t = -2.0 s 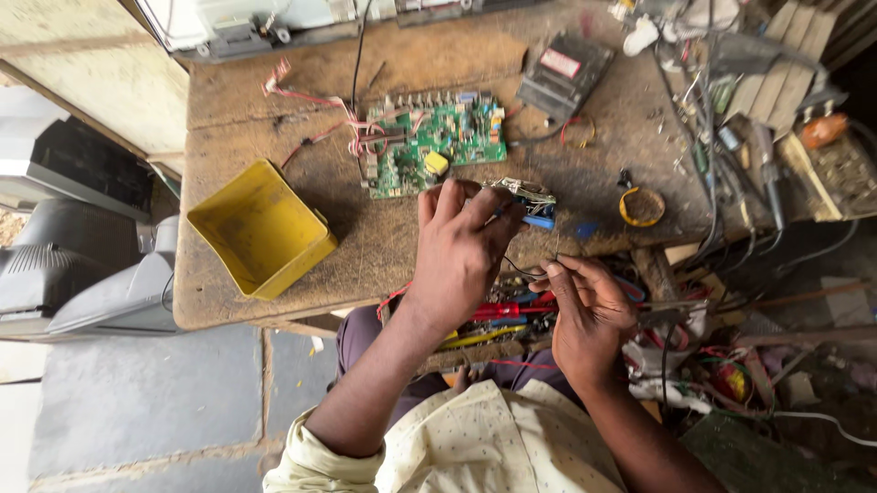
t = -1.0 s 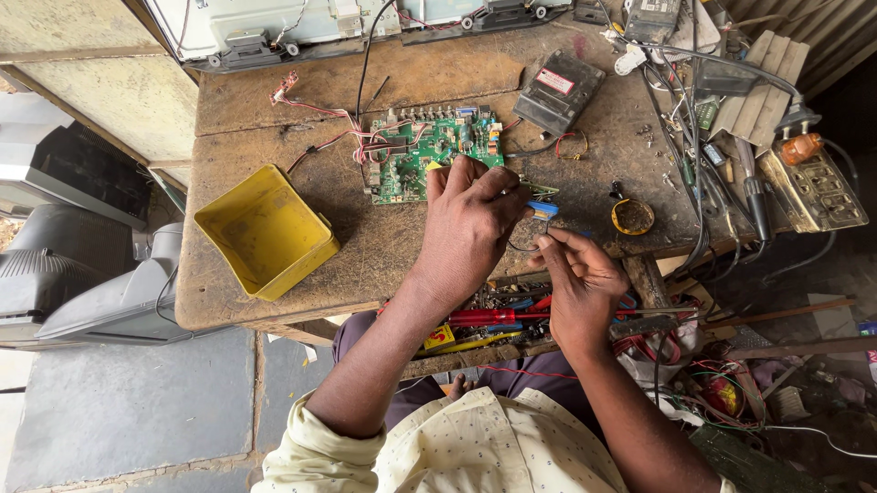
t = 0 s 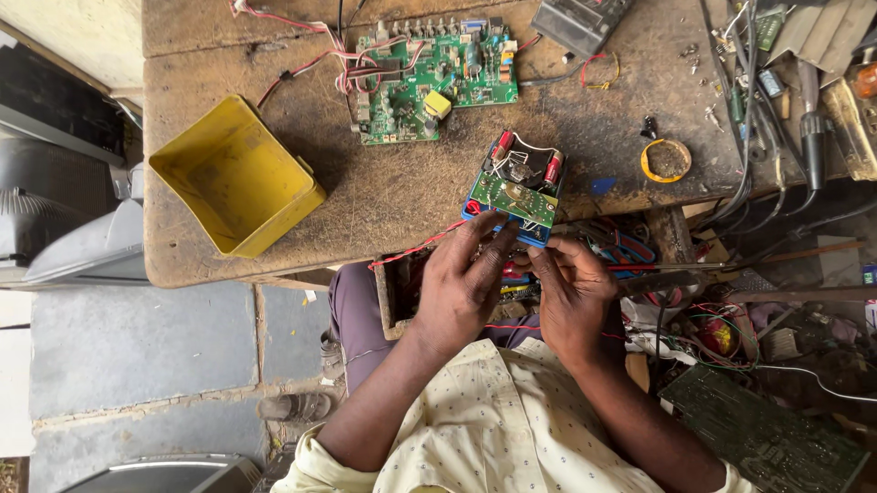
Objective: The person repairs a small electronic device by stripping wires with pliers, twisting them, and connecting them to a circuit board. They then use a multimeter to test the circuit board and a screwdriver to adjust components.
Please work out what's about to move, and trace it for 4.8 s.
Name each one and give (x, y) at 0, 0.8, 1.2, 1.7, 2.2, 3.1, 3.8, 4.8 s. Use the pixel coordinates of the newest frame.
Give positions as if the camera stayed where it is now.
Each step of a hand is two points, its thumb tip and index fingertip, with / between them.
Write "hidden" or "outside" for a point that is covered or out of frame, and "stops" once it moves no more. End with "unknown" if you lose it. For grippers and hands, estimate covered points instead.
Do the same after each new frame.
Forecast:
left hand: (500, 267)/(513, 223) (523, 250)/(508, 226) (522, 249)/(508, 228) (520, 245)/(505, 226) (521, 248)/(509, 230) (524, 250)/(512, 230) (525, 251)/(516, 227) (519, 244)/(510, 224)
right hand: (536, 252)/(536, 239) (541, 255)/(551, 228) (533, 245)/(541, 235) (537, 232)/(530, 212) (538, 235)/(543, 219) (539, 230)/(545, 231) (549, 232)/(548, 228) (549, 236)/(528, 230)

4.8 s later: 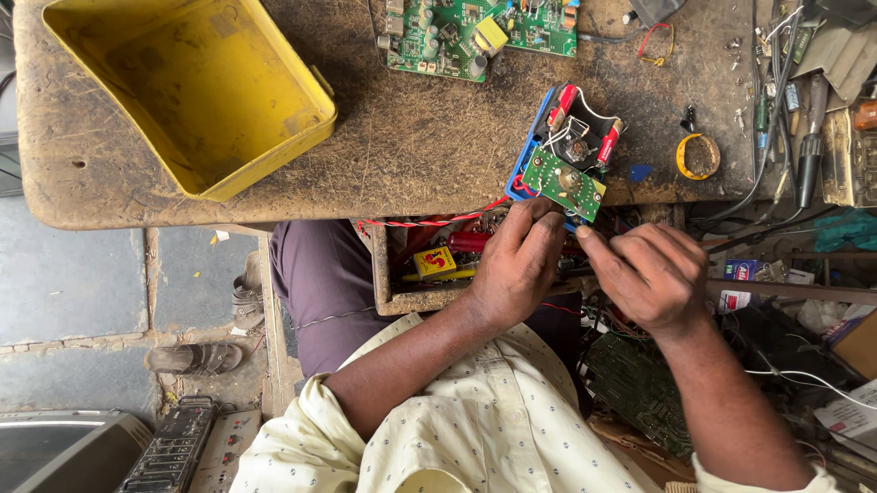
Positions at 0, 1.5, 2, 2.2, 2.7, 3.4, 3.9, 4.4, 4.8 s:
left hand: (558, 236)/(561, 215) (553, 243)/(559, 212) (552, 239)/(560, 212) (554, 237)/(559, 212) (556, 235)/(552, 209) (555, 237)/(550, 212) (549, 234)/(545, 212) stops
right hand: (598, 235)/(584, 226) (602, 230)/(605, 217) (590, 226)/(589, 212) (587, 224)/(586, 211) (585, 222)/(584, 211) (581, 230)/(590, 219) (638, 230)/(642, 220) (588, 242)/(580, 230) (643, 250)/(645, 237)

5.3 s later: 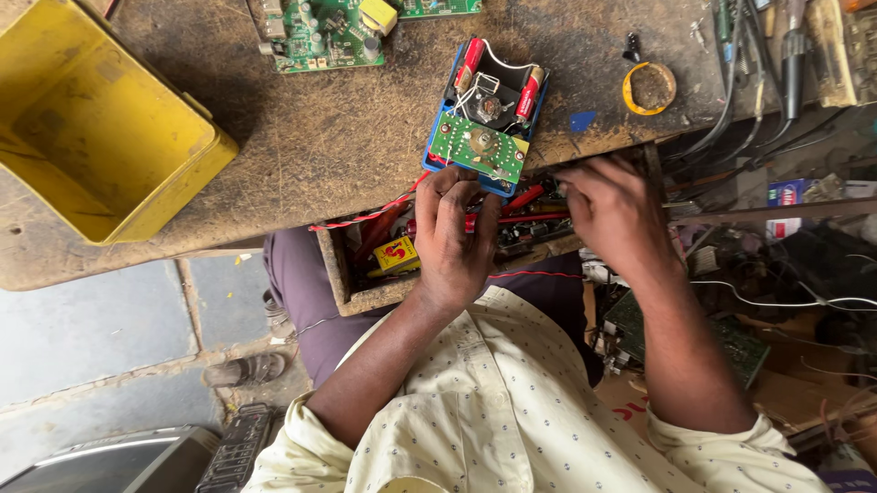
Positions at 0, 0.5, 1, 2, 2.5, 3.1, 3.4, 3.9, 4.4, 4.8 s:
opened blue multimeter: (486, 115) (496, 111) (482, 98) (517, 71) (514, 68) (523, 56) (527, 52) (539, 61) (530, 65) (527, 61)
wooden tool drawer: (502, 227) (510, 223) (509, 235) (524, 231) (524, 231) (529, 229) (521, 225) (538, 233) (531, 258) (516, 269)
paintbrush with orange handle: hidden hidden (496, 211) (496, 211) (496, 211) (491, 241) (485, 304) stops
left hand: (493, 199)/(478, 182) (496, 190)/(485, 176) (482, 163)/(467, 141) (509, 134)/(494, 105) (516, 127)/(495, 103) (520, 117)/(503, 97) (522, 112)/(500, 97) (533, 119)/(514, 99) (532, 113)/(513, 95) (532, 106)/(508, 88)
right hand: (567, 194)/(558, 181) (512, 282)/(525, 248) (516, 307)/(520, 284) (474, 273)/(461, 263) (513, 216)/(514, 182) (488, 302)/(496, 264) (515, 273)/(533, 240) (506, 324)/(514, 285) (513, 369)/(520, 344) (524, 242)/(517, 202)

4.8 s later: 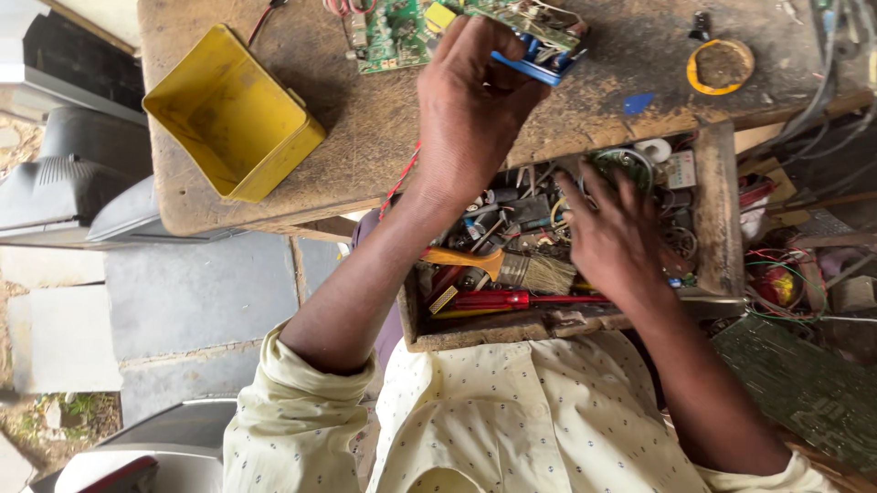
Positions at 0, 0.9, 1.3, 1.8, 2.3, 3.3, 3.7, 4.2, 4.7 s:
opened blue multimeter: (534, 34) (529, 33) (530, 55) (523, 59) (523, 61) (525, 62) (530, 62) (524, 64) (522, 65)
needle-nose pliers with light blue handles: hidden hidden (580, 193) (658, 242) (635, 181) (638, 175) (662, 168) (618, 118) (627, 104)
left hand: (546, 75)/(515, 58) (534, 102)/(514, 87) (540, 133)/(526, 115) (539, 135)/(525, 116) (540, 139)/(524, 120) stops
right hand: (573, 224)/(566, 185) (532, 191)/(532, 176) (605, 223)/(596, 210) (656, 241)/(624, 225) (653, 189)/(617, 191) (651, 175)/(624, 191) (664, 178)/(657, 162) (654, 148)/(602, 102) (667, 115)/(621, 72)

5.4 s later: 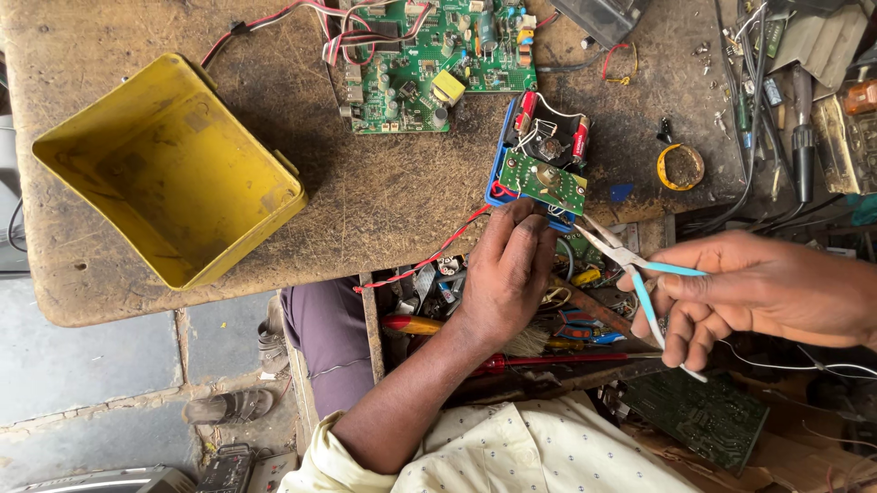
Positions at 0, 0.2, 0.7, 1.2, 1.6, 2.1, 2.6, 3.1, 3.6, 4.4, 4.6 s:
needle-nose pliers with light blue handles: (637, 267) (638, 271) (632, 268) (633, 266) (639, 262) (653, 237) (657, 272) (639, 337) (633, 288) (629, 281) (631, 279)
right hand: (667, 282)/(639, 295) (670, 279)/(638, 292) (661, 276)/(637, 294) (651, 270)/(647, 301) (652, 273)/(662, 300) (698, 258)/(677, 219) (721, 275)/(686, 222) (668, 359)/(609, 323) (668, 306)/(609, 291) (659, 289)/(610, 285) (660, 287)/(619, 287)

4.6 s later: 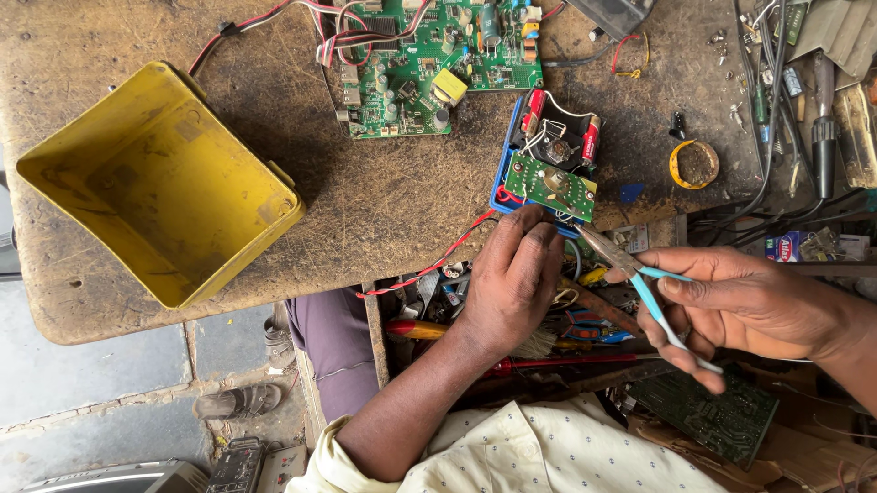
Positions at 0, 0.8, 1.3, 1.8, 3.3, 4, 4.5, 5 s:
needle-nose pliers with light blue handles: (640, 275) (658, 234) (667, 277) (633, 371) (638, 276) (642, 267) stops
right hand: (671, 284)/(627, 282) (695, 259)/(643, 215) (733, 263)/(694, 224) (671, 389)/(627, 337) (675, 296)/(638, 287) (668, 280)/(644, 272) (668, 278)/(642, 269) (666, 285)/(644, 256)

